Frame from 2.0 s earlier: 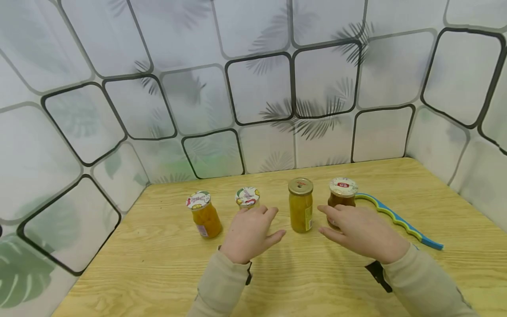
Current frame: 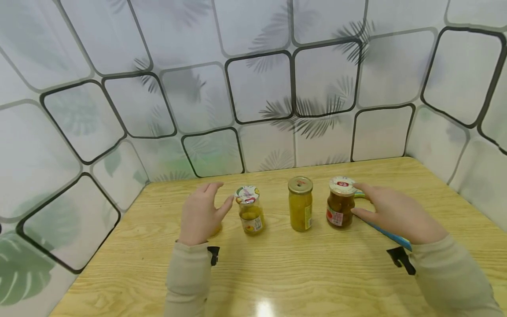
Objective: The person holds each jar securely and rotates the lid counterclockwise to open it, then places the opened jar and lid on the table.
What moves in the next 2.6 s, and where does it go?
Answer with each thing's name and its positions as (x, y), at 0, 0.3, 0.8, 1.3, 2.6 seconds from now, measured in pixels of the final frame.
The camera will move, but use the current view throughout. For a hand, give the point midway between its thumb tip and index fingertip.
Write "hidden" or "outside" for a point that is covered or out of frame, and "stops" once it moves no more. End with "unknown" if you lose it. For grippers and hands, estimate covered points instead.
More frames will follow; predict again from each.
blue and green jar opener: (383, 227) (383, 227) (383, 227) (383, 227) (378, 217)
left hand: (229, 190) (218, 187) (200, 182) (199, 188) (204, 202)
right hand: (351, 197) (357, 193) (366, 191) (369, 193) (379, 214)

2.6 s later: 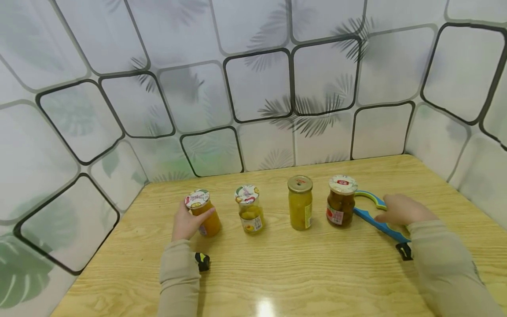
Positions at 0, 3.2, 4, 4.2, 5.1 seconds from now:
glass jar of orange fruit: (208, 217) (204, 217) (203, 202) (209, 201) (258, 226)
white fruit-patterned jar lid: (198, 198) (194, 198) (191, 181) (196, 178) (252, 202)
blue and green jar opener: (379, 216) (384, 184) (386, 172) (378, 173) (344, 180)
left hand: (203, 202) (206, 207) (207, 191) (214, 190) (266, 215)
right hand: (379, 213) (400, 203) (402, 193) unknown

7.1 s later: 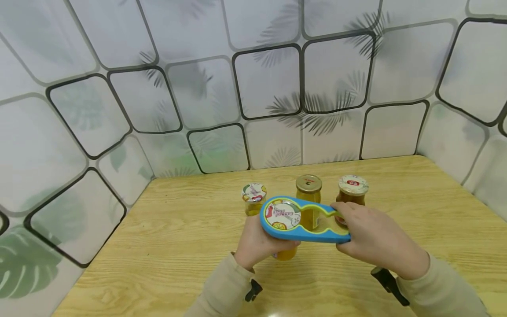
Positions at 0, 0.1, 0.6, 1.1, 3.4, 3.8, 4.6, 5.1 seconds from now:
glass jar of orange fruit: (284, 246) (284, 246) (285, 246) (283, 245) (285, 256) (286, 259) (290, 263) (291, 265)
white fruit-patterned jar lid: (282, 215) (282, 215) (282, 216) (279, 214) (279, 224) (281, 224) (286, 229) (287, 231)
blue and green jar opener: (313, 221) (313, 221) (313, 221) (310, 221) (310, 227) (312, 227) (317, 231) (319, 231)
left hand: (295, 223) (294, 224) (294, 224) (292, 218) (294, 224) (295, 227) (297, 232) (299, 237)
right hand: (333, 224) (333, 223) (335, 226) (344, 231) (344, 229) (346, 229) stops

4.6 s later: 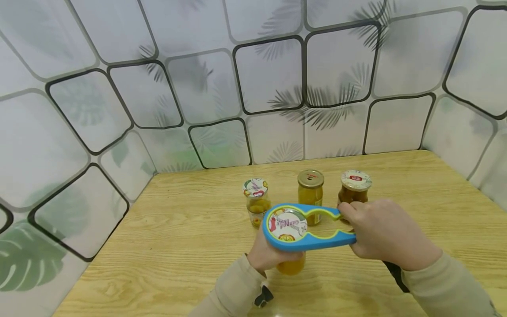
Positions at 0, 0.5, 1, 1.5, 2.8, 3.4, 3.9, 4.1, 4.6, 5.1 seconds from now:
glass jar of orange fruit: (291, 259) (292, 261) (293, 263) (294, 265) (297, 280) (298, 285) (299, 284) (299, 279) (297, 267) (294, 264)
white fruit-patterned jar lid: (287, 225) (289, 228) (291, 230) (292, 232) (295, 245) (297, 249) (296, 247) (296, 242) (297, 230) (295, 227)
blue and green jar opener: (318, 227) (320, 228) (322, 229) (324, 230) (329, 238) (331, 242) (330, 242) (330, 239) (330, 231) (328, 229)
left hand: (298, 229) (300, 233) (301, 234) (302, 237) (305, 252) (306, 259) (307, 262) (308, 259) (309, 248) (306, 242)

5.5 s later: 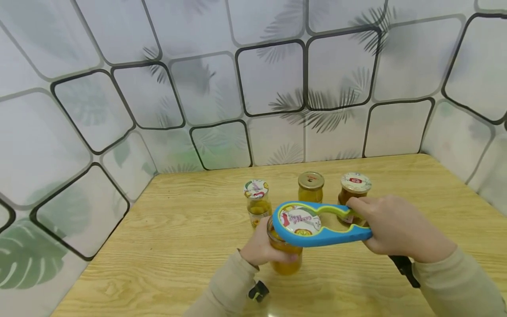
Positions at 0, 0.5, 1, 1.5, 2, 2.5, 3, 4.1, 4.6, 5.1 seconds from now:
glass jar of orange fruit: (285, 251) (253, 225) (226, 212) (213, 208) (213, 209) (214, 210) (214, 209) (207, 212) stops
white fruit-patterned jar lid: (299, 220) (301, 222) (299, 220) (298, 218) (297, 218) (295, 217) (288, 191) (237, 225) (221, 239) (212, 248)
blue and green jar opener: (331, 223) (332, 222) (329, 221) (328, 220) (327, 220) (324, 219) (316, 204) (262, 226) (248, 239) (237, 247)
left hand: (302, 235) (264, 215) (236, 200) (221, 196) (220, 198) (220, 198) (218, 197) (213, 181) (218, 185) (219, 185)
right hand: (359, 225) (359, 225) (357, 225) (357, 223) (354, 223) (348, 220) (332, 217) (285, 239) (264, 245) (249, 250)

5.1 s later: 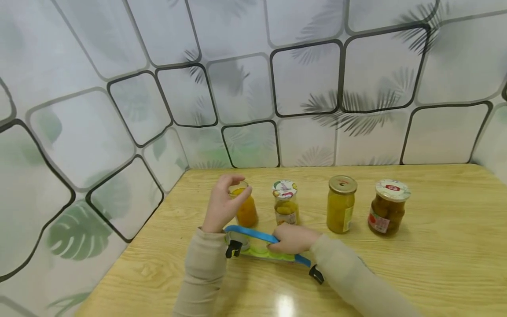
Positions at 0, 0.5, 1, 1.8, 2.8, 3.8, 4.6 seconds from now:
blue and green jar opener: (263, 245) (262, 249) (261, 250) (265, 239) (342, 177) (352, 176) (355, 166)
jar of yellow fruit with patterned lid: (286, 203) (286, 203) (286, 203) (286, 203) (286, 203) (286, 208) (287, 214)
left hand: (248, 183) (250, 184) (253, 185) (251, 183) (271, 185) (285, 198) (292, 211)
right hand: (275, 249) (270, 253) (265, 249) (275, 241) (352, 186) (357, 186) (359, 182)

